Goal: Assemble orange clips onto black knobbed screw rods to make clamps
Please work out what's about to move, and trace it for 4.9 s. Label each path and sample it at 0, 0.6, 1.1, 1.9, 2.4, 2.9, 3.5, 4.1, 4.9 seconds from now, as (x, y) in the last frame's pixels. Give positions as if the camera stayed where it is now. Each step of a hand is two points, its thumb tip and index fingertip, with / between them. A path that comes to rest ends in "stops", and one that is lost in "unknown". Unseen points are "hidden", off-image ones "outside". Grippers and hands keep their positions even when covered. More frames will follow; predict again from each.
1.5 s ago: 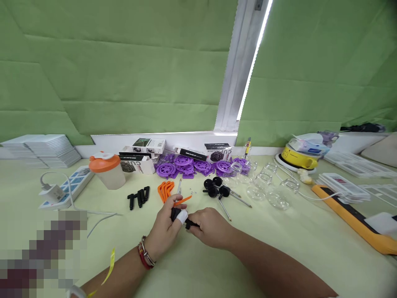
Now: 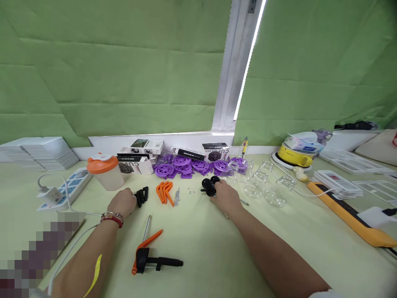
black plastic sleeve: hidden (134, 200) (165, 208) (178, 229) (175, 231) stops
black knob with metal rod: (211, 190) (210, 191) (202, 199) (194, 211) (191, 209) (148, 183) (149, 185) (166, 192) (158, 192)
orange lever clip: hidden hidden hidden hidden hidden (170, 196) (181, 183) (191, 186) (166, 184)
left hand: (132, 199)/(133, 197) (133, 191)/(135, 185) (167, 197)/(170, 195) (176, 220)/(181, 219) (180, 208)/(181, 208) (151, 181)/(148, 180) (151, 183)/(151, 180) (167, 193)/(171, 185) (155, 183)/(162, 179)
right hand: (212, 199)/(215, 192) (222, 196)/(219, 196) (216, 199)/(214, 204) (206, 211)/(205, 213) (202, 208)/(200, 212) (174, 193)/(176, 194) (182, 187)/(186, 192) (197, 195)/(200, 200) (184, 204)/(181, 203)

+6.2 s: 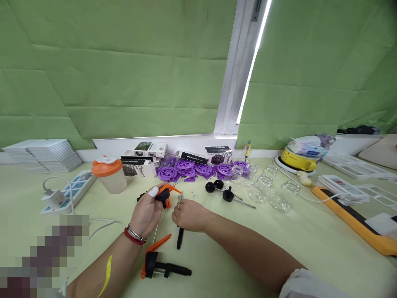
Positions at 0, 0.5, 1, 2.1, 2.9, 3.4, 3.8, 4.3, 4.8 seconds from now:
black plastic sleeve: (181, 238) (181, 238) (181, 238) (180, 234) (186, 209) (185, 208) (186, 207) (179, 214) (183, 227)
black knob with metal rod: (163, 195) (175, 203) (186, 215) (171, 196) (170, 197) (169, 197) (169, 196) (166, 201) (168, 194)
orange lever clip: (170, 188) (180, 195) (193, 208) (172, 187) stops
short metal pin: (179, 201) (184, 194) (187, 203) (174, 205) (176, 207) (174, 206) (175, 206) (170, 211) hidden
left hand: (158, 186)/(163, 182) (173, 193)/(179, 189) (184, 205)/(190, 201) (167, 192)/(170, 186) (166, 194)/(169, 186) (167, 193)/(171, 187) (167, 193)/(173, 186) (161, 195)/(163, 188) (179, 208)/(169, 184)
right hand: (178, 216)/(179, 217) (194, 191)/(189, 187) (189, 198)/(187, 195) (179, 232)/(191, 231) (187, 212)/(187, 212) (185, 211)/(184, 213) (186, 209)/(185, 212) (180, 217)/(180, 220) (176, 215)/(176, 219)

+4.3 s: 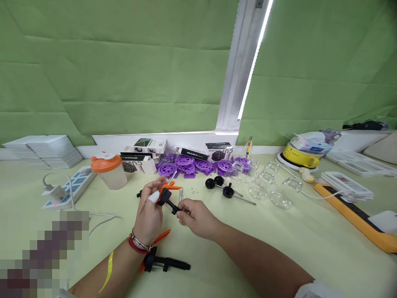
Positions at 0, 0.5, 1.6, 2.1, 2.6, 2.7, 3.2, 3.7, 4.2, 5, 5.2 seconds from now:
black plastic sleeve: (177, 210) (182, 224) (180, 220) (169, 222) (177, 216) (177, 216) (177, 213) (176, 214) (181, 223) (183, 228) (183, 228)
black knob with metal rod: (164, 197) (166, 191) (172, 196) (182, 220) (186, 222) (185, 222) (183, 220) (183, 223) (187, 233) (187, 237) (188, 237)
orange lever clip: (169, 187) (170, 184) (172, 187) (166, 237) (171, 239) (170, 238) (169, 236) (168, 239) (170, 247) (171, 250) (171, 251)
left hand: (159, 191)/(161, 185) (177, 205)/(167, 180) (185, 229)/(175, 181) (168, 219)/(185, 195) (178, 206)/(191, 202) (179, 205)/(191, 202) (177, 203)/(188, 201) (176, 201)/(189, 203) (186, 211)/(190, 216) (188, 215)/(184, 231) (188, 217)/(184, 230)
right hand: (179, 214)/(179, 216) (174, 211)/(175, 215) (179, 209)/(175, 215) (202, 194)/(201, 198) (200, 193)/(199, 195) (199, 193)/(199, 196) (202, 193)/(200, 196) (187, 201)/(185, 202) (184, 223)/(185, 221) (188, 234)/(185, 225) (188, 239)/(187, 227)

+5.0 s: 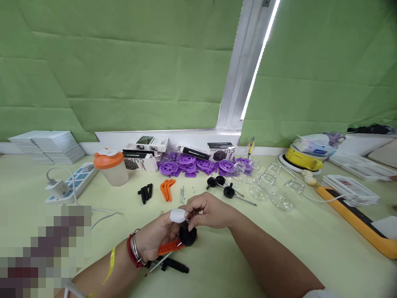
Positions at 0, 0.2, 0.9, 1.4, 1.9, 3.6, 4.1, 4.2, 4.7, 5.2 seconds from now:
black plastic sleeve: (184, 225) (184, 226) (181, 220) (180, 219) (179, 218) (179, 218) (180, 220) (180, 221) (179, 220) (170, 206)
black knob with metal rod: (188, 234) (188, 235) (186, 230) (186, 230) (185, 230) (185, 232) (186, 233) (185, 234) (185, 234) (181, 199)
orange lever clip: (171, 247) (171, 248) (169, 242) (169, 242) (168, 241) (169, 243) (168, 244) (168, 244) (168, 245) (180, 220)
left hand: (189, 213)/(185, 229) (189, 215)/(185, 227) (187, 209)/(189, 219) (184, 207)/(188, 216) (183, 205)/(184, 218) (182, 204)/(190, 220) (185, 209)/(197, 213) (185, 208)/(197, 212) (181, 206)/(185, 220) (171, 209)/(186, 183)
right hand: (188, 232)/(186, 223) (189, 237)/(187, 225) (187, 234)/(187, 219) (186, 231)/(189, 217) (187, 231)/(190, 217) (186, 231)/(186, 219) (190, 228)/(186, 223) (191, 228)/(186, 223) (190, 226)/(185, 221) (189, 197)/(189, 214)

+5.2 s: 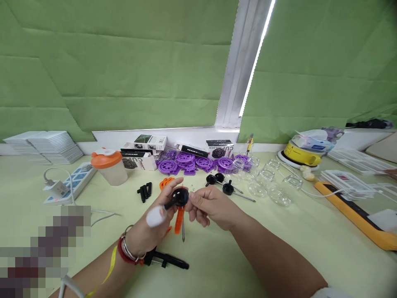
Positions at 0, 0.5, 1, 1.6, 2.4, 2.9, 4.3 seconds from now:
black plastic sleeve: (169, 204) (198, 231) (189, 257) (201, 256) stops
black knob with metal rod: (180, 197) (183, 220) (175, 251) stops
orange lever clip: (179, 218) (187, 208) (176, 236) stops
short metal pin: hidden (189, 230) (183, 259) stops
black knob with metal rod: (228, 189) (228, 189) (228, 189) (228, 189) (227, 190) (190, 198) (133, 179)
left hand: (169, 207)/(184, 181) (164, 188)/(166, 175) (154, 180)/(154, 177) (147, 178)/(147, 184) (143, 180)/(138, 178) (178, 202)/(180, 179) (147, 176)/(137, 172)
right hand: (187, 195)/(188, 212) (194, 243)/(202, 239) (191, 273)/(190, 255) (233, 196)/(234, 197) (241, 198)/(237, 199) (206, 201)/(203, 204) (171, 198)/(174, 194)

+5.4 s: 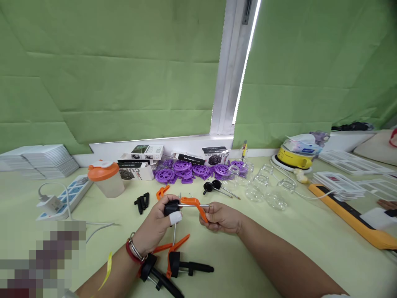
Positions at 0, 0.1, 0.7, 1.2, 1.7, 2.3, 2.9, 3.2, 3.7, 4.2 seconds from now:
black knob with metal rod: (172, 208) (175, 212) (180, 219) (162, 201) (156, 198) (160, 200) (175, 213) (189, 230) stops
orange lever clip: (196, 204) (194, 207) (191, 215) (172, 194) (165, 190) (167, 191) (185, 206) (199, 223) stops
short metal pin: hidden hidden hidden hidden hidden (183, 200) (198, 194) (196, 206) (189, 212) (186, 216)
left hand: (182, 213)/(179, 201) (185, 219)/(183, 205) (187, 224)/(188, 202) (169, 198)/(170, 189) (164, 192)/(162, 186) (166, 193)/(165, 188) (181, 209)/(183, 200) (196, 231)/(198, 217) stops
right hand: (204, 216)/(205, 221) (203, 221)/(204, 225) (201, 229)/(201, 233) (192, 206)/(188, 209) (180, 213)/(182, 215) (179, 219)/(181, 218) (204, 187)/(205, 185) (198, 195)/(201, 193) (191, 205)/(193, 202) (188, 215)/(186, 216)

